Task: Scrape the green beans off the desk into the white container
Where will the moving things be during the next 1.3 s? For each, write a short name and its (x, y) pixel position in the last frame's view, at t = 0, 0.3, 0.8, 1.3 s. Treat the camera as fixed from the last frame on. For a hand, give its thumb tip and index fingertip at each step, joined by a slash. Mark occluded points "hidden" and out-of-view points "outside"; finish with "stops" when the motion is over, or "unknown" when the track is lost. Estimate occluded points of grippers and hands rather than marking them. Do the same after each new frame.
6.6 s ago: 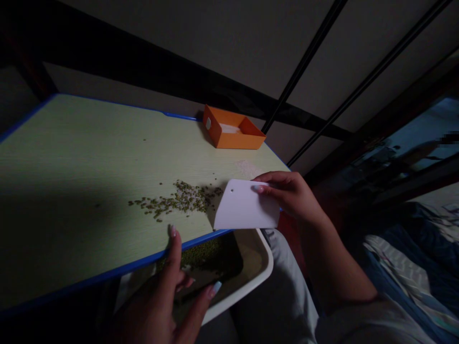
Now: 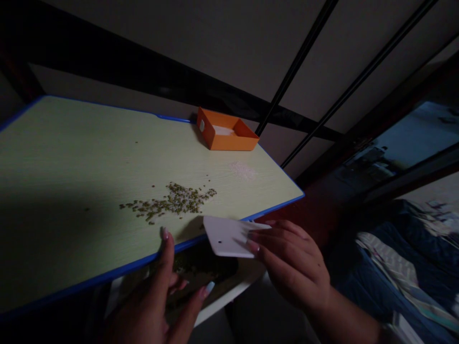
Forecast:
right hand: (265, 258)/(247, 250) (263, 242)/(249, 238) (272, 237)/(258, 236) (271, 243)/(252, 241)

